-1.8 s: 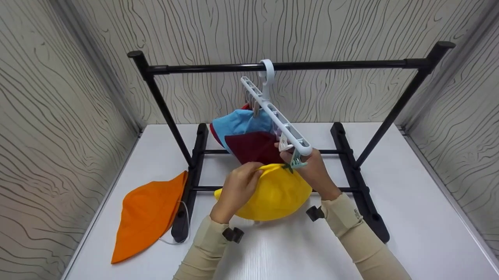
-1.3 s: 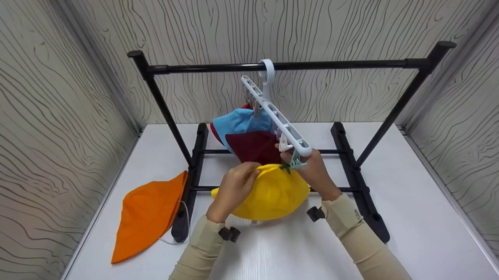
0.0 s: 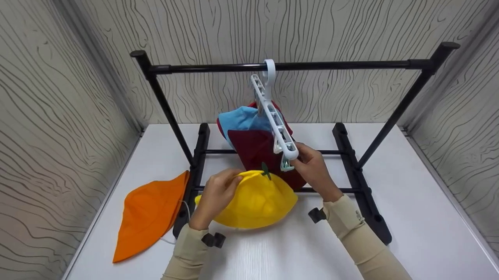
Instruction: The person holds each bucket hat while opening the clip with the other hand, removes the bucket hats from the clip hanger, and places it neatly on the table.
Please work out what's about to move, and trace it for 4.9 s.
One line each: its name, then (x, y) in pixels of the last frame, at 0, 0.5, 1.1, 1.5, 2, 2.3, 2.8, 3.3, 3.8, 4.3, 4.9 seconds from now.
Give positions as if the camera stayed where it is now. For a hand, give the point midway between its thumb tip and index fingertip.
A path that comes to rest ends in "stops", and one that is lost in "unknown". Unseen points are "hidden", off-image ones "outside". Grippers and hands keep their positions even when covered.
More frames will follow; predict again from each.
yellow bucket hat: (252, 200) (240, 201) (229, 202) (223, 202) (221, 202) (221, 202) (220, 202) (221, 201) (220, 204) (220, 206) (222, 208)
left hand: (251, 183) (236, 183) (225, 185) (220, 185) (214, 184) (211, 184) (209, 182) (209, 182) (206, 186) (204, 189) (206, 191)
right hand: (293, 157) (294, 158) (292, 157) (297, 157) (297, 156) (297, 158) (302, 160) stops

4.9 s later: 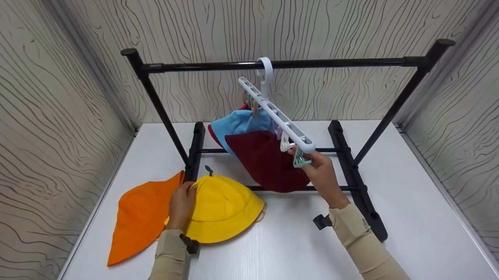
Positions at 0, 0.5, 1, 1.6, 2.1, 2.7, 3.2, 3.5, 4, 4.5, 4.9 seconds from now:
yellow bucket hat: (218, 208) (219, 210) (219, 210) (219, 209) (219, 211) (233, 218) stops
maroon bucket hat: (267, 161) (267, 161) (267, 161) (267, 161) (267, 161) (267, 161) (267, 161) (267, 161) (267, 161) (267, 161) (278, 167)
left hand: (202, 191) (202, 192) (202, 192) (203, 191) (207, 186) (234, 158) (253, 148) (263, 142) (270, 133) (276, 131) (282, 131)
right hand: (300, 161) (301, 161) (301, 160) (309, 156) (311, 153) (310, 148) (308, 147) (307, 146) (306, 146) stops

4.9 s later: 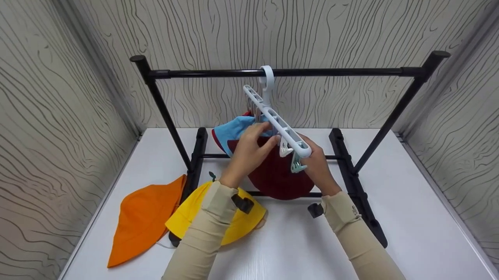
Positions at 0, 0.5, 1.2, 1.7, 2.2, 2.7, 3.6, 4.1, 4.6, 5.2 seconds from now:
maroon bucket hat: (277, 170) (278, 170) (279, 170) (279, 170) (277, 170) (276, 172) (275, 177) (277, 180) (278, 183) (279, 186)
right hand: (303, 153) (295, 149) (295, 150) (294, 150) (293, 150) (292, 151) (291, 154) (291, 157) (292, 160) (291, 165)

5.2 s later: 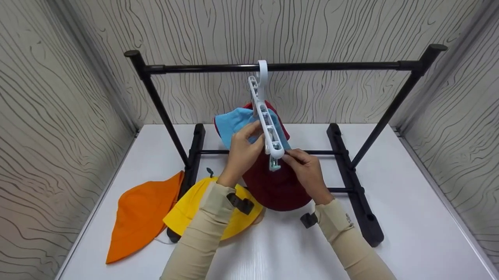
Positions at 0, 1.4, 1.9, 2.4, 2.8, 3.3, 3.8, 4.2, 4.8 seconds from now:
maroon bucket hat: (275, 181) (277, 187) (278, 188) (278, 189) (278, 189) stops
white clip hanger: (265, 115) (267, 117) (275, 112) stops
left hand: (274, 134) (272, 134) (268, 138) (264, 144) (260, 148) (257, 152) (255, 154) (254, 156) (252, 160)
right hand: (288, 160) (290, 169) (294, 173) (297, 173) (298, 173) (300, 173) (303, 172) (306, 173) (308, 176)

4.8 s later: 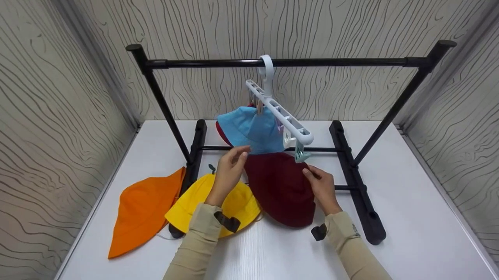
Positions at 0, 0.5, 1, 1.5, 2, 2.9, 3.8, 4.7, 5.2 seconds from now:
maroon bucket hat: (281, 189) (282, 190) (283, 192) (285, 194) (286, 199) stops
left hand: (255, 156) (253, 160) (251, 163) (250, 165) (250, 165) (250, 167) (249, 167) (247, 160) (242, 149)
right hand: (310, 173) (312, 177) (314, 180) (316, 182) (318, 186) (317, 186) (314, 192) (315, 190) (316, 178)

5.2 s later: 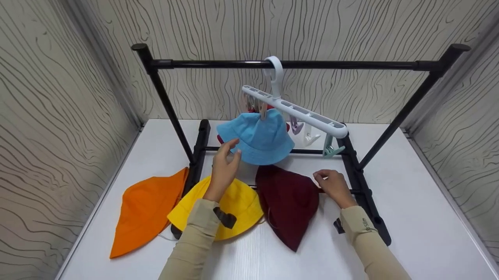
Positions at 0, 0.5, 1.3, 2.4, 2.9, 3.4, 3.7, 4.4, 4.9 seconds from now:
light blue bucket hat: (257, 138) (257, 138) (257, 138) (262, 139) (263, 139) (264, 141) (265, 143) stops
left hand: (246, 151) (247, 141) (252, 127) (262, 114) (265, 113) (269, 112) stops
right hand: (320, 181) (311, 160) (302, 140) (291, 121) (288, 120) (286, 120) (282, 120) (280, 126) (280, 125)

